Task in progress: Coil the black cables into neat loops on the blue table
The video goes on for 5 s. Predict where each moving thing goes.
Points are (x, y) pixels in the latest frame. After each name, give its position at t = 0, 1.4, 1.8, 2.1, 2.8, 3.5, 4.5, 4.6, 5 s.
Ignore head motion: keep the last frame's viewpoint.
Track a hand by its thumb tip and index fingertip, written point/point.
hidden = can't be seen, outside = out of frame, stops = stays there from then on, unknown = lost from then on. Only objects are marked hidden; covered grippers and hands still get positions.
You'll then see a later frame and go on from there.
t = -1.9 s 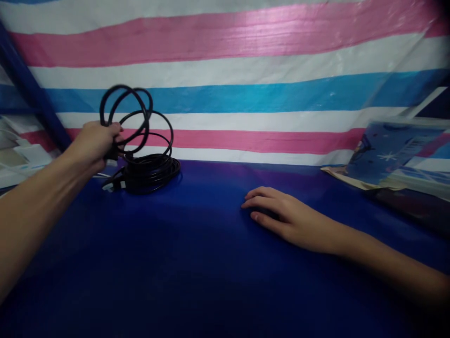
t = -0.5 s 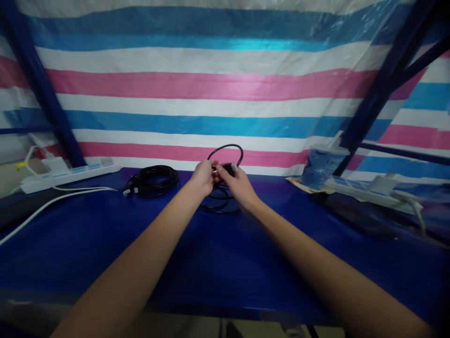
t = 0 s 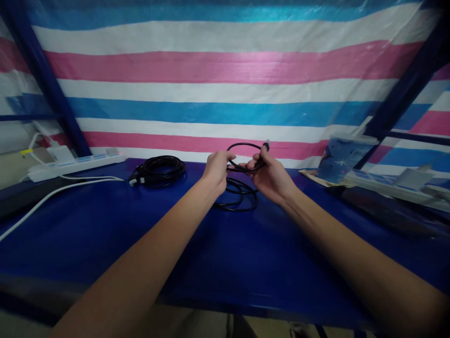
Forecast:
black cable: (238, 180) (247, 175) (246, 183) (246, 175) (253, 178) (269, 155) (244, 187) (242, 185) (239, 181)
left hand: (235, 158)/(234, 154) (227, 150)/(228, 151) (267, 152)/(256, 172) (242, 146)/(235, 149) (249, 172)/(255, 169) (252, 165)/(241, 180) (264, 184)/(253, 188) (257, 186)/(245, 187) (248, 176)/(244, 176)
right hand: (260, 140)/(257, 157) (262, 156)/(262, 145) (258, 162)/(256, 166) (257, 160)/(252, 155) (257, 163)/(253, 155) (279, 154)/(279, 149) (248, 176)/(242, 151) (246, 175)/(241, 169) (244, 171)/(240, 165)

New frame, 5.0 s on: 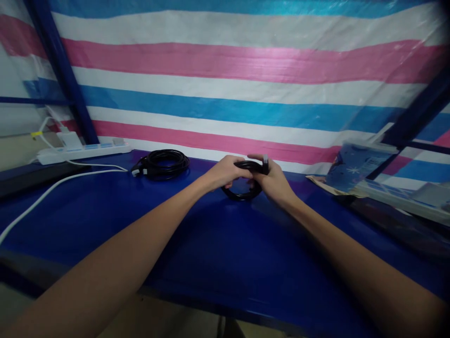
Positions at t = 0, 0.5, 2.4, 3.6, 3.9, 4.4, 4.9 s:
black cable: (243, 180) (251, 177) (255, 173) (246, 171) (247, 161) (255, 165) (261, 165)
left hand: (253, 175)/(249, 175) (259, 182)/(238, 176) (259, 142)/(258, 170) (249, 141)/(227, 159) (231, 132)/(220, 155) (244, 133)/(223, 156) (247, 131)/(225, 155)
right hand: (249, 170)/(245, 163) (245, 166)/(251, 174) unknown

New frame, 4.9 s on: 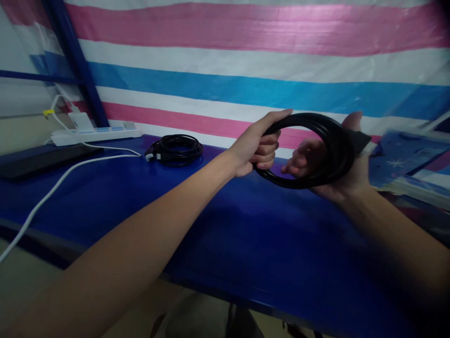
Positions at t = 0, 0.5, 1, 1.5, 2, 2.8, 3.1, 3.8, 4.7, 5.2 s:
black cable: (304, 150) (278, 166) (263, 160) (280, 168) (285, 171) (276, 158) (281, 158) (286, 158) (274, 163) (276, 164)
left hand: (290, 106)/(257, 137) (298, 120)/(261, 141) (275, 121)/(253, 142) (289, 125)/(264, 152) (283, 126)/(269, 153) (274, 122)/(261, 145) (289, 139)/(278, 145) (300, 136)/(286, 148) (267, 146)/(268, 141) (266, 147)/(268, 148)
right hand: (355, 109)/(301, 150) (318, 147)/(289, 169) (267, 165)/(268, 167) (284, 183)/(270, 160) (296, 190)/(269, 155) (273, 161)/(284, 143) (280, 159)/(290, 140) unknown

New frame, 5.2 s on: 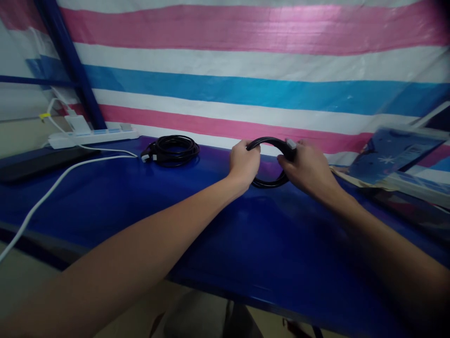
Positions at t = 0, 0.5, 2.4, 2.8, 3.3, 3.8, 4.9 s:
black cable: (269, 162) (269, 166) (280, 184) (278, 179) (273, 179) (268, 175) (272, 164)
left hand: (259, 146)/(261, 147) (258, 151)/(260, 151) (285, 151)/(287, 164) (278, 159)/(279, 163) (284, 159)/(273, 165) (278, 158)/(270, 167) (288, 141)/(268, 149)

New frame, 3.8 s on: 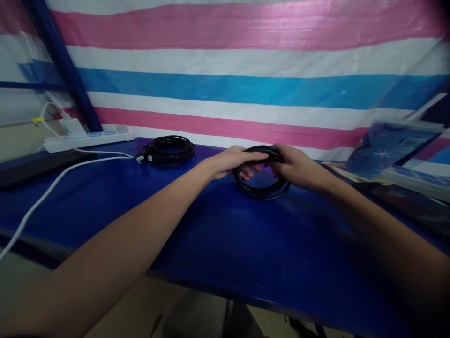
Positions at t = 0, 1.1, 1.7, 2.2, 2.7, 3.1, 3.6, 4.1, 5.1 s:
black cable: (262, 173) (265, 161) (271, 168) (272, 153) (256, 141) (256, 157) (265, 155) (269, 163) (267, 159)
left hand: (270, 155)/(263, 164) (278, 138)/(260, 147) (280, 150)/(261, 154) (271, 137)/(255, 146) (254, 123)/(238, 133) (260, 141)/(250, 147) (265, 125)/(252, 148) (272, 127)/(268, 149) (269, 135)/(254, 146)
right hand: (272, 164)/(267, 161) (269, 146)/(274, 136) (286, 125)/(285, 135) (299, 125)/(288, 136) (314, 127)/(313, 127) (286, 133)/(286, 129) (284, 130)/(280, 134) (279, 129)/(281, 145) (265, 163)/(259, 163)

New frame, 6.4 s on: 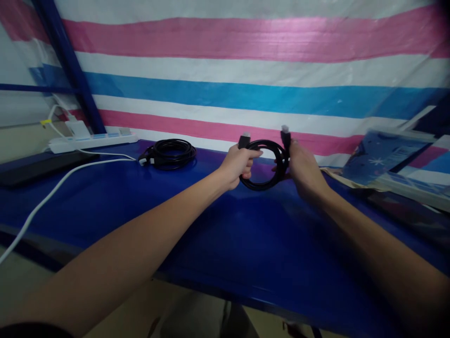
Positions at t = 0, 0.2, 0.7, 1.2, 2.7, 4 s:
black cable: (262, 164) (266, 181) (290, 169) (294, 168) stops
black cable: (172, 151) (172, 151) (172, 151) (172, 151) (155, 100) (236, 177)
left hand: (263, 153)/(249, 154) (261, 171)/(260, 170) (278, 166)/(274, 159) (282, 161)/(278, 151) (142, 65)/(137, 73) (238, 158)/(240, 158)
right hand: (286, 138)/(278, 153) (264, 150)/(267, 153) (282, 167)/(287, 162) (296, 161)/(296, 154) (232, 158)/(225, 159) (236, 158)/(241, 163)

